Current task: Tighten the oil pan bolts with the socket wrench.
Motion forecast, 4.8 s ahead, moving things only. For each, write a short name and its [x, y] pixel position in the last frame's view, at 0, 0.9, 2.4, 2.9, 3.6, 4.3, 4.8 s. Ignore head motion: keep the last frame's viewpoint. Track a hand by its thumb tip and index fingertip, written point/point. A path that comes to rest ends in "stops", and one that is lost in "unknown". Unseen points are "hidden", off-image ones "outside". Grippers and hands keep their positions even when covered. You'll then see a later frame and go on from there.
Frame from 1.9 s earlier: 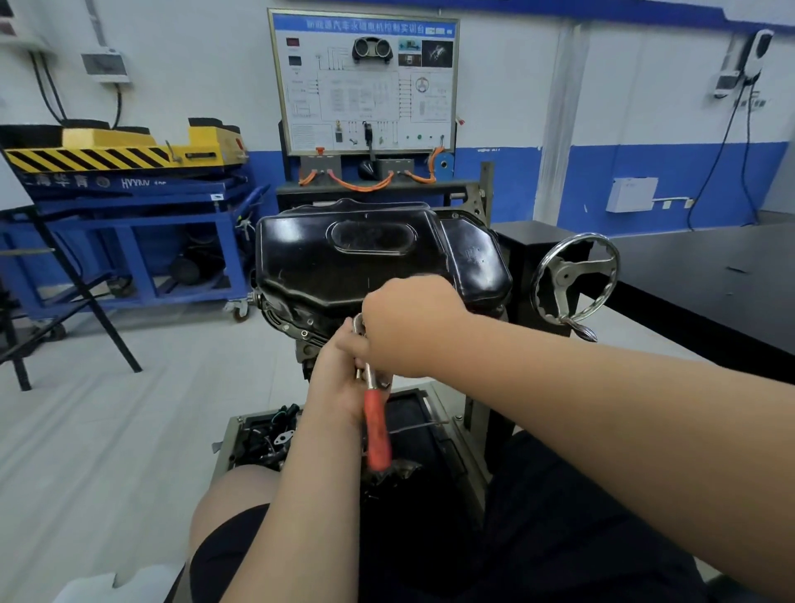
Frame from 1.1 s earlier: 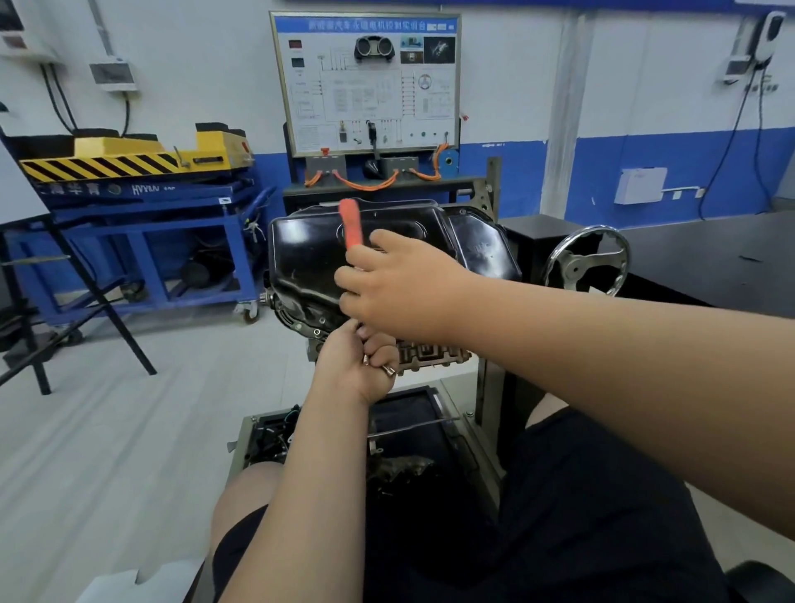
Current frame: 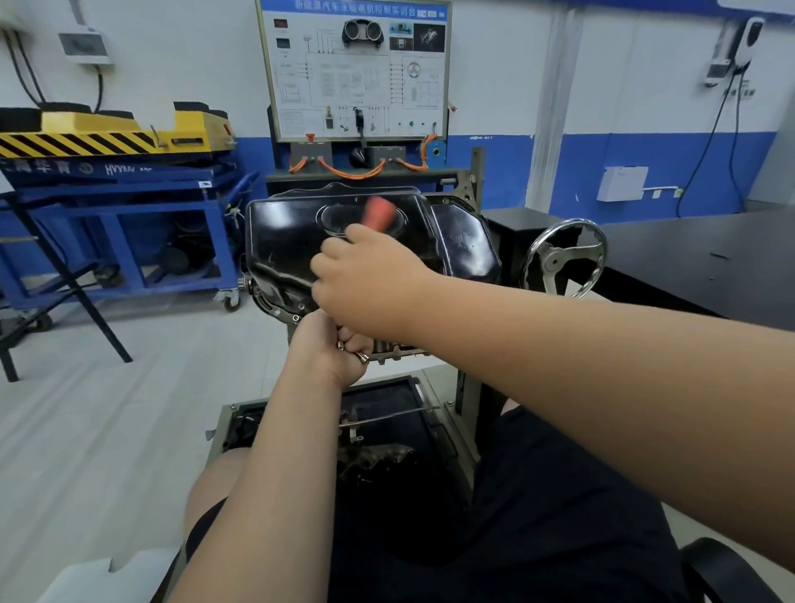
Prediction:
red-handled ratchet socket wrench: [366, 234] [389, 239] hidden hidden [401, 245] hidden hidden
right hand: [333, 290]/[340, 298] [336, 286]/[336, 285] [334, 297]/[339, 295] [327, 301]/[343, 297] [340, 290]/[346, 295] [342, 305]/[354, 308] [328, 305]/[343, 307]

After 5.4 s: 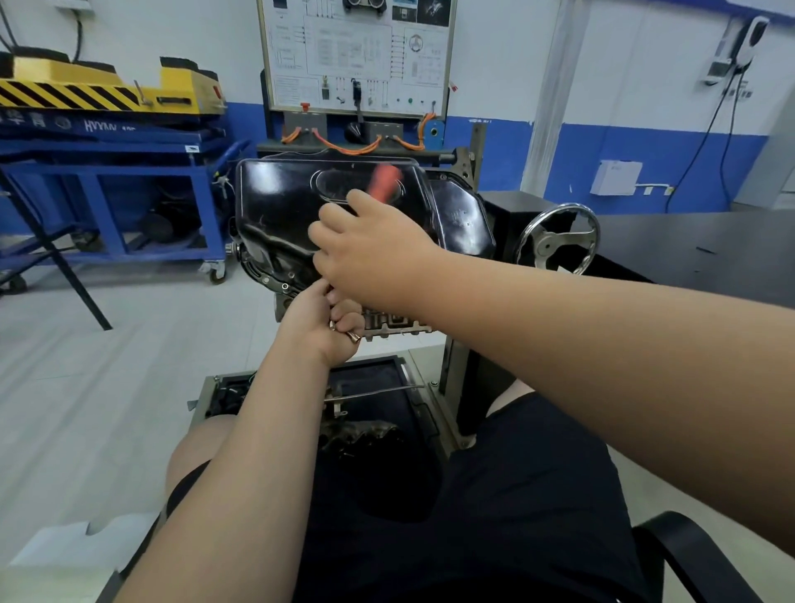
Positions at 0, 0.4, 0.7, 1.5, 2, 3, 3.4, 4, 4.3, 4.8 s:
red-handled ratchet socket wrench: [370, 205] [437, 245] [340, 335] [323, 205] [347, 204] [334, 206] [336, 203] [337, 272] [353, 206] [337, 200]
right hand: [336, 252]/[331, 252] [330, 265]/[334, 262] [321, 272]/[351, 280] [334, 249]/[327, 253] [337, 254]/[334, 257] [330, 252]/[326, 251] [335, 249]/[327, 246] [337, 272]/[360, 273] [340, 247]/[336, 248] [338, 254]/[332, 253]

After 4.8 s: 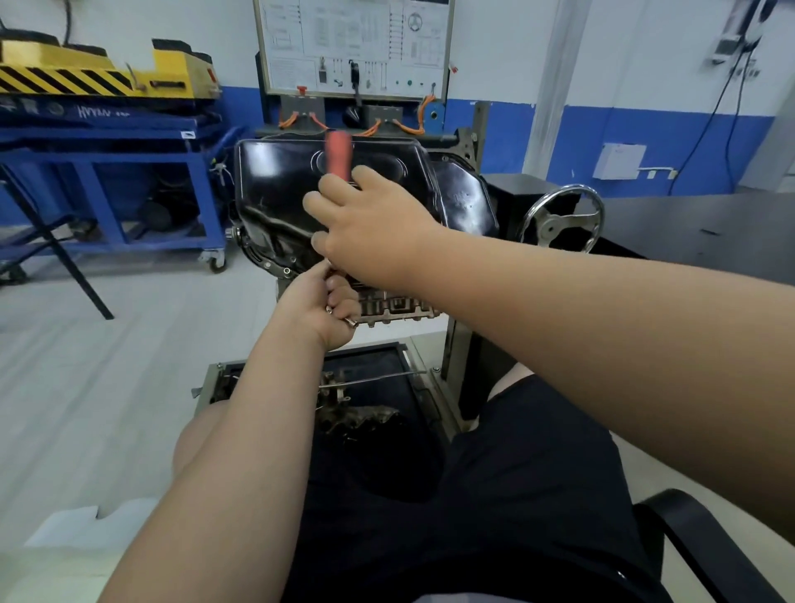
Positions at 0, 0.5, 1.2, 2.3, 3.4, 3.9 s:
red-handled ratchet socket wrench: [338, 180] [313, 188] [359, 318] [406, 206] [426, 220] [420, 223]
handful of small metal bolts: [348, 321] [349, 317] [333, 311] [348, 318] [346, 338] [338, 335]
left hand: [341, 264]/[327, 277] [341, 270]/[325, 278] [347, 276]/[332, 276] [337, 273]/[321, 283] [319, 270]/[324, 287] [315, 270]/[318, 286]
right hand: [340, 235]/[333, 234] [335, 229]/[329, 231] [326, 261]/[354, 273] [335, 245]/[339, 253] [341, 268]/[339, 271] [334, 268]/[331, 270]

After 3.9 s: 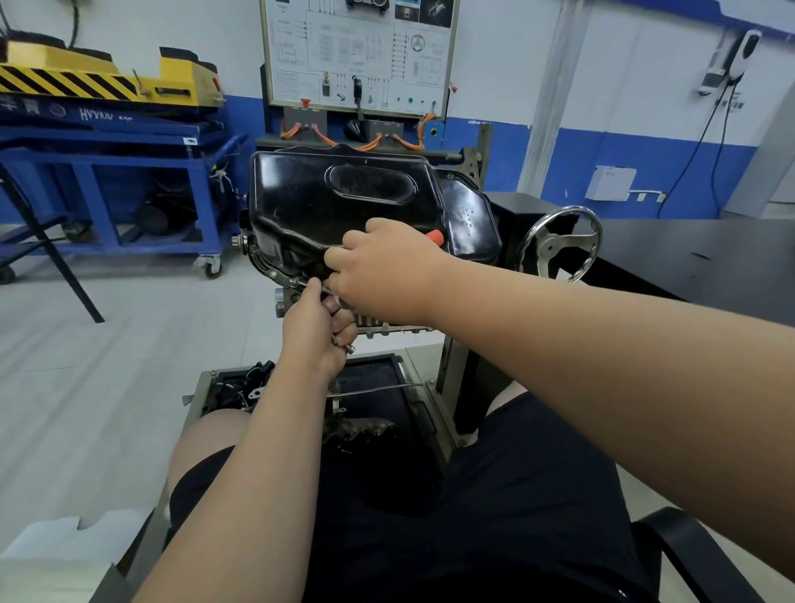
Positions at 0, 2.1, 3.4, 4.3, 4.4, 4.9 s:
red-handled ratchet socket wrench: [431, 239] [262, 235] [330, 292] [323, 283] [347, 289] [315, 291]
handful of small metal bolts: [345, 347] [311, 299] [312, 292] [299, 275] [316, 286] [297, 280]
left hand: [324, 281]/[328, 297] [292, 262]/[278, 265] [307, 246]/[306, 250] [305, 242]/[295, 237] [298, 243]/[303, 235] [303, 254]/[298, 249]
right hand: [347, 281]/[343, 282] [271, 215]/[279, 222] [277, 236]/[325, 239] [273, 215]/[285, 208] [274, 218]/[268, 213] [278, 234]/[311, 232]

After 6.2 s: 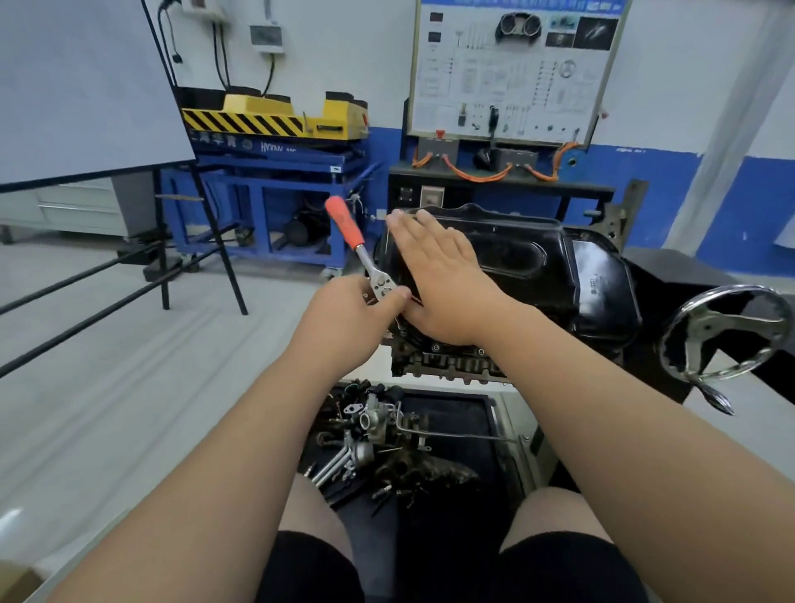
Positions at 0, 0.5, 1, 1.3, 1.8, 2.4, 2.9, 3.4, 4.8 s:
red-handled ratchet socket wrench: [360, 249] [450, 267] [447, 291] [358, 247] [335, 251] [397, 245] [405, 250] [388, 249] [331, 279]
left hand: [403, 283]/[385, 310] [416, 288]/[394, 293] [415, 285]/[386, 292] [387, 260]/[357, 292] [380, 261]/[339, 278] [399, 290]/[365, 304] [398, 299]/[370, 309] [394, 295]/[367, 313] [390, 286]/[357, 327]
right hand: [400, 295]/[393, 219] [379, 296]/[349, 266] [379, 294]/[351, 272] [366, 294]/[353, 269] [367, 294]/[358, 276] [373, 300]/[358, 279] [374, 303]/[357, 283] [373, 303]/[359, 285] [369, 307]/[359, 286]

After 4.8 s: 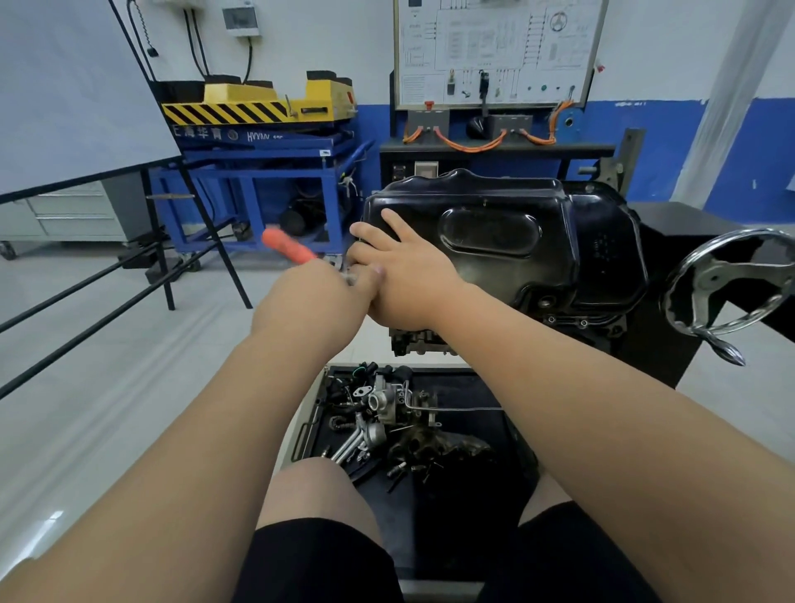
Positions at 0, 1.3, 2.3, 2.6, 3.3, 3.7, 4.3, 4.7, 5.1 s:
red-handled ratchet socket wrench: [312, 260] [373, 225] [339, 231] [360, 227] [328, 238] [329, 245] [348, 235] [319, 257] [357, 232]
left hand: [374, 262]/[345, 307] [374, 280]/[350, 293] [377, 278]/[347, 304] [384, 280]/[339, 311] [369, 271]/[343, 297] [375, 269]/[346, 302] [375, 278]/[350, 302] [371, 269]/[347, 309] [378, 274]/[348, 306]

